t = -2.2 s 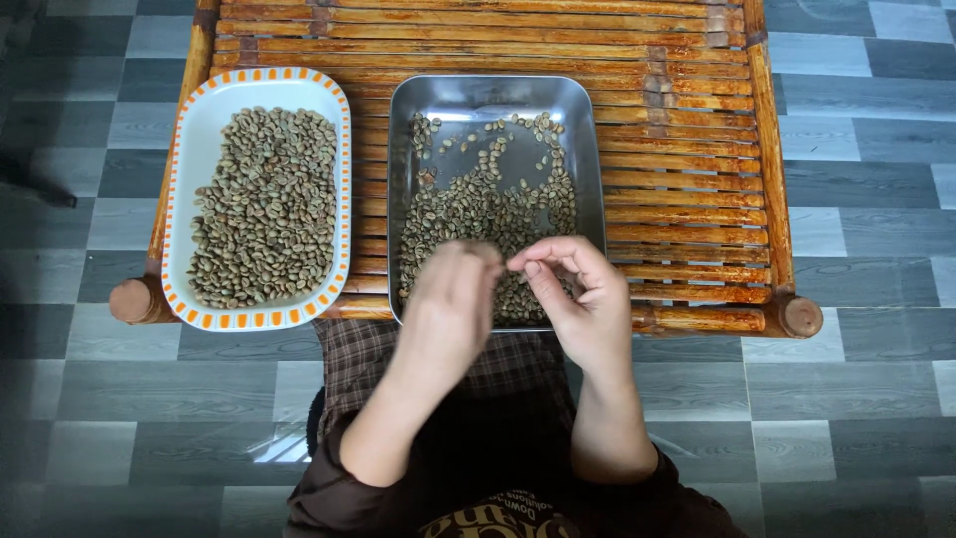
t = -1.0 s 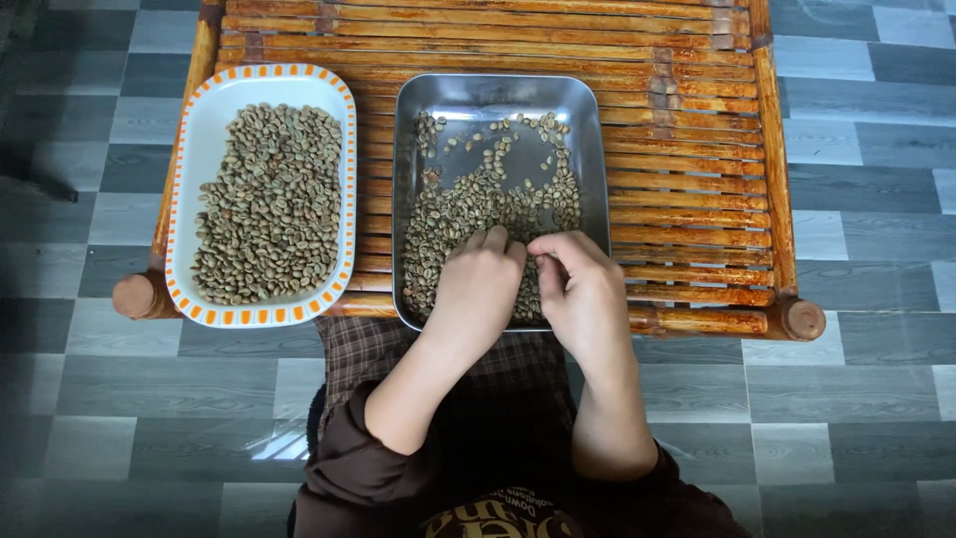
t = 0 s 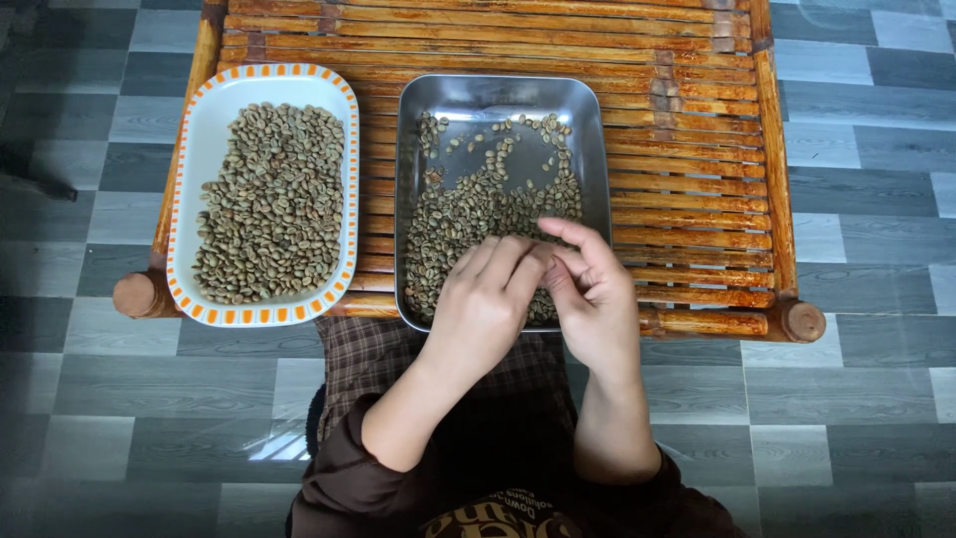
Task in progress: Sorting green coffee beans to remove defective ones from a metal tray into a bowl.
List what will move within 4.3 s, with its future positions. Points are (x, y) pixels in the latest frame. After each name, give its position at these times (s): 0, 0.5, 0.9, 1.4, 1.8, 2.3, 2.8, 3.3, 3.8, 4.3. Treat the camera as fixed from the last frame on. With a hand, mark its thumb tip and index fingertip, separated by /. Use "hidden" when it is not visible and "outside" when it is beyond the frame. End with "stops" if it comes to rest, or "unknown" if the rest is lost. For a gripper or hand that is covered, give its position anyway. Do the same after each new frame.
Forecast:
left hand: (536, 260)/(542, 261) (396, 237)/(409, 236) (316, 235)/(317, 227) (516, 275)/(519, 254) (518, 267)/(518, 256) (385, 238)/(387, 237) (375, 243)/(384, 226) (497, 276)/(511, 270) (296, 241)/(302, 224) (428, 255)/(425, 248)
right hand: (546, 261)/(543, 219) (528, 263)/(525, 236) (520, 279)/(508, 266) (528, 260)/(517, 243) (526, 261)/(521, 248) (536, 246)/(532, 238) (523, 253)/(521, 246) (507, 276)/(505, 272) (507, 277)/(515, 253) (511, 271)/(502, 267)

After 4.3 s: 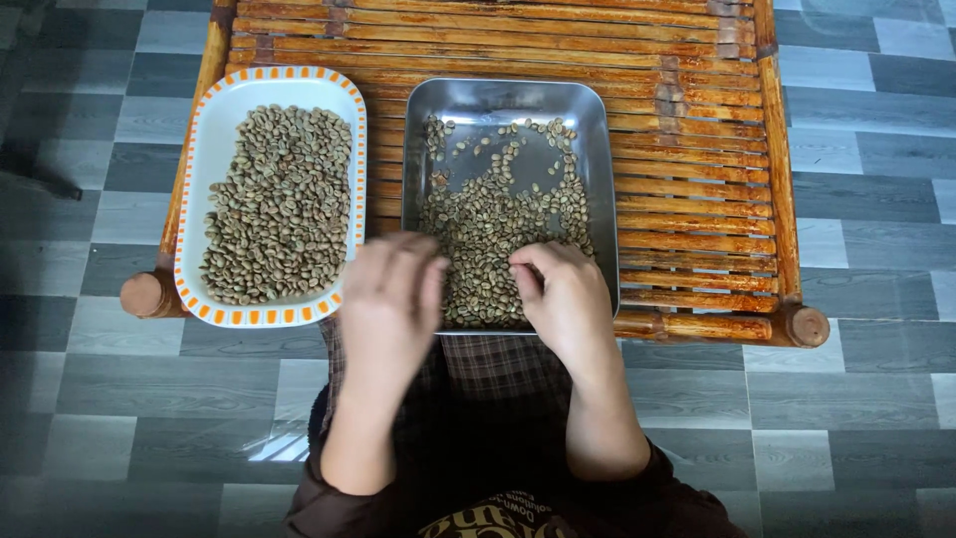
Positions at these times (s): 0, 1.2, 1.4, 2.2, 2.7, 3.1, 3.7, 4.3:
left hand: (437, 254)/(435, 247) (519, 274)/(522, 269) (486, 267)/(484, 277) (492, 272)/(493, 257) (504, 278)/(505, 258) (522, 261)/(524, 237) (436, 245)/(431, 256) (507, 279)/(517, 263)
right hand: (518, 271)/(510, 268) (541, 274)/(517, 248) (541, 268)/(529, 238) (524, 275)/(513, 262) (520, 273)/(514, 268) (526, 260)/(522, 252) (548, 257)/(545, 254) (518, 269)/(517, 264)

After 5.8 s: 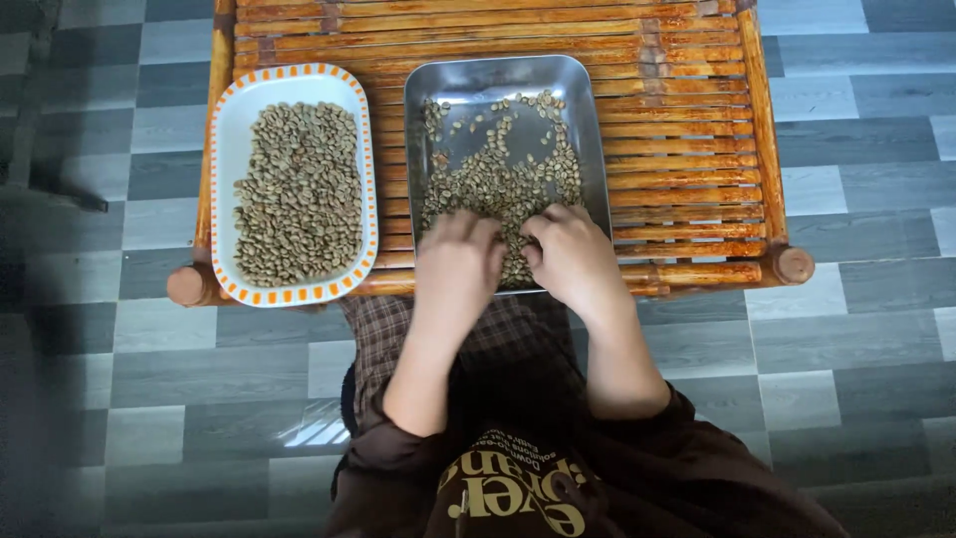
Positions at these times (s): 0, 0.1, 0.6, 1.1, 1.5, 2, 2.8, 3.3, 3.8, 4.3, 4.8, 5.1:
left hand: (500, 248)/(497, 229) (504, 257)/(500, 238) (477, 227)/(490, 221) (520, 262)/(523, 256) (500, 239)/(502, 235) (274, 215)/(274, 207) (326, 342)/(355, 338) (348, 313)/(359, 306) (351, 318)/(359, 312) (377, 291)/(378, 287) (448, 319)/(457, 292) (454, 150)/(452, 129)
right hand: (532, 249)/(530, 235) (530, 253)/(528, 239) (562, 213)/(550, 203) (605, 205)/(586, 195) (590, 230)/(599, 192) (643, 232)/(642, 206) (617, 313)/(610, 312) (620, 296)/(613, 297) (626, 309)/(622, 298) (575, 319)/(586, 301) (625, 304)/(623, 275) (540, 143)/(536, 132)

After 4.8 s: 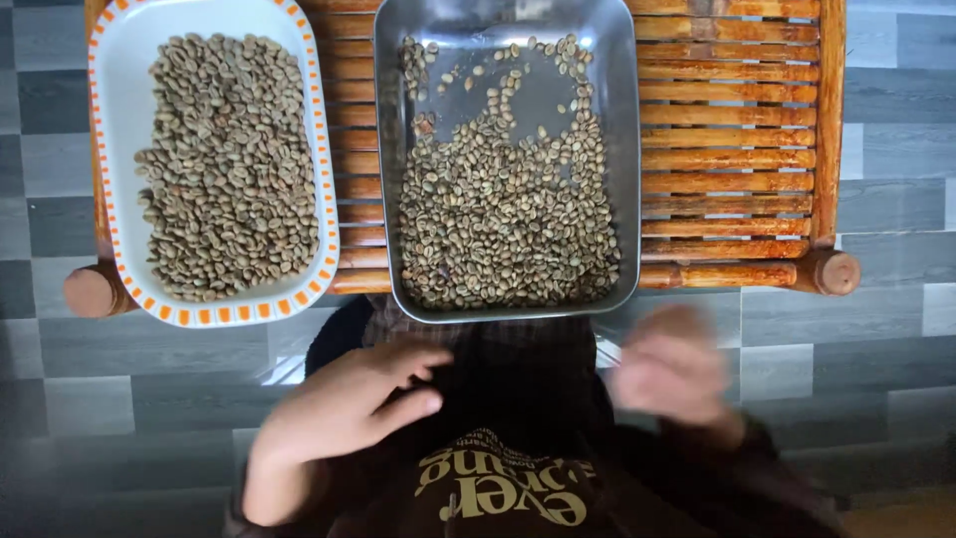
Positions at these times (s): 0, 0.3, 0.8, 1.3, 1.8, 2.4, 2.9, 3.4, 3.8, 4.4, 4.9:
rectangular metal tray: (508, 149) (508, 149) (508, 149) (506, 179) (503, 195) (504, 187) stops
left hand: (433, 404)/(443, 358) (441, 223)/(437, 198) (487, 236)/(487, 218) (485, 337)/(480, 334) (484, 346)/(485, 338) (446, 222)/(445, 208) (495, 256)/(506, 249) (485, 264)/(505, 259) (515, 258)/(528, 235) (441, 250)/(444, 237) (473, 253)/(483, 219)
right hand: (631, 372)/(633, 343) (548, 180)/(543, 162) (556, 221)/(549, 204) (556, 331)/(558, 331) (520, 267)/(519, 231) (546, 234)/(538, 227) (569, 225)/(564, 212) (537, 265)/(532, 250) (530, 260)/(524, 250) (549, 246)/(534, 241) (532, 242)/(530, 226)

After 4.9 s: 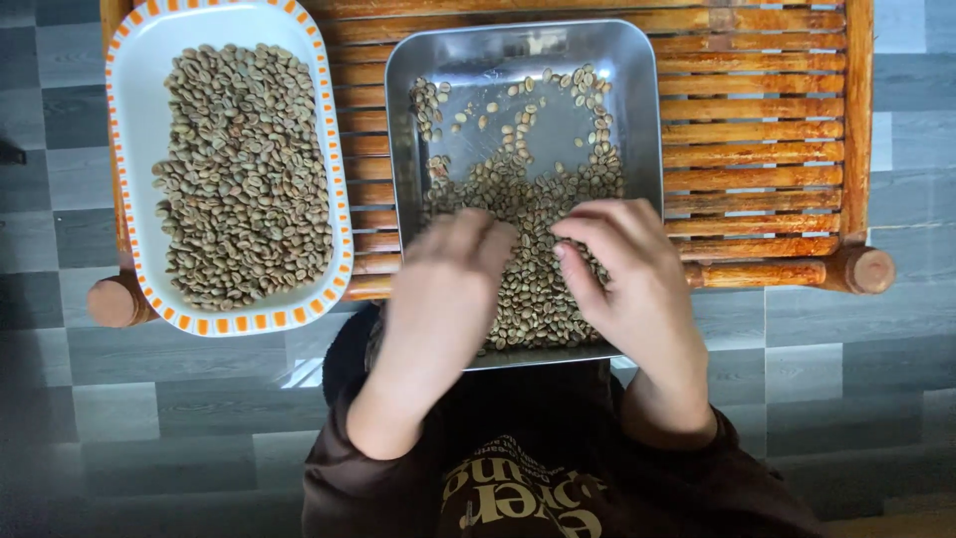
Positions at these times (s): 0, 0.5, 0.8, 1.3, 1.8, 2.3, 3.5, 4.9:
left hand: (492, 262)/(504, 224) (507, 249)/(506, 250) (513, 246)/(532, 240) (297, 207)/(307, 171) (506, 242)/(523, 227) (495, 231)/(498, 224) (512, 257)/(518, 255) (500, 260)/(539, 242)
right hand: (557, 247)/(555, 229) (542, 274)/(529, 256) (533, 274)/(530, 263) (545, 255)/(531, 244) (625, 216)/(598, 191) (560, 254)/(541, 242) (553, 253)/(550, 250) (536, 283)/(513, 279)

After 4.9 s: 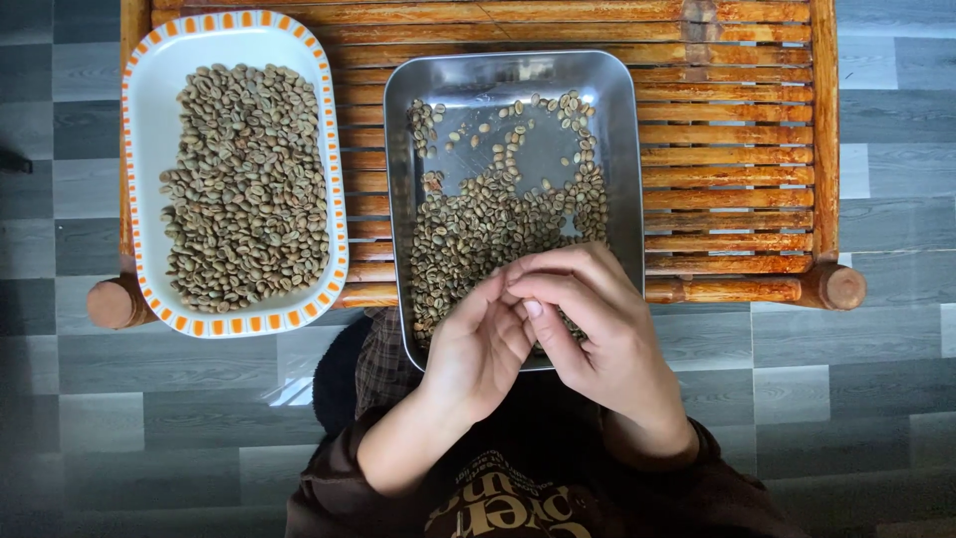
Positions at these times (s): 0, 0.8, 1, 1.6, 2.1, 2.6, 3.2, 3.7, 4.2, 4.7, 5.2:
left hand: (493, 278)/(530, 261) (313, 231)/(279, 195) (414, 248)/(404, 228) (457, 271)/(469, 259) (509, 295)/(514, 291) (496, 284)/(522, 272) (410, 260)/(397, 248) (494, 288)/(495, 290) (501, 274)/(503, 271) (515, 293)/(517, 291) (520, 282)/(534, 275)
right hand: (526, 297)/(505, 293) (540, 266)/(534, 247) (543, 276)/(521, 245) (581, 294)/(535, 265) (547, 284)/(532, 265) (545, 277)/(536, 266) (533, 282)/(526, 262) (541, 301)/(535, 286) (543, 279)/(526, 277) (551, 271)/(531, 268) (564, 262)/(540, 258)

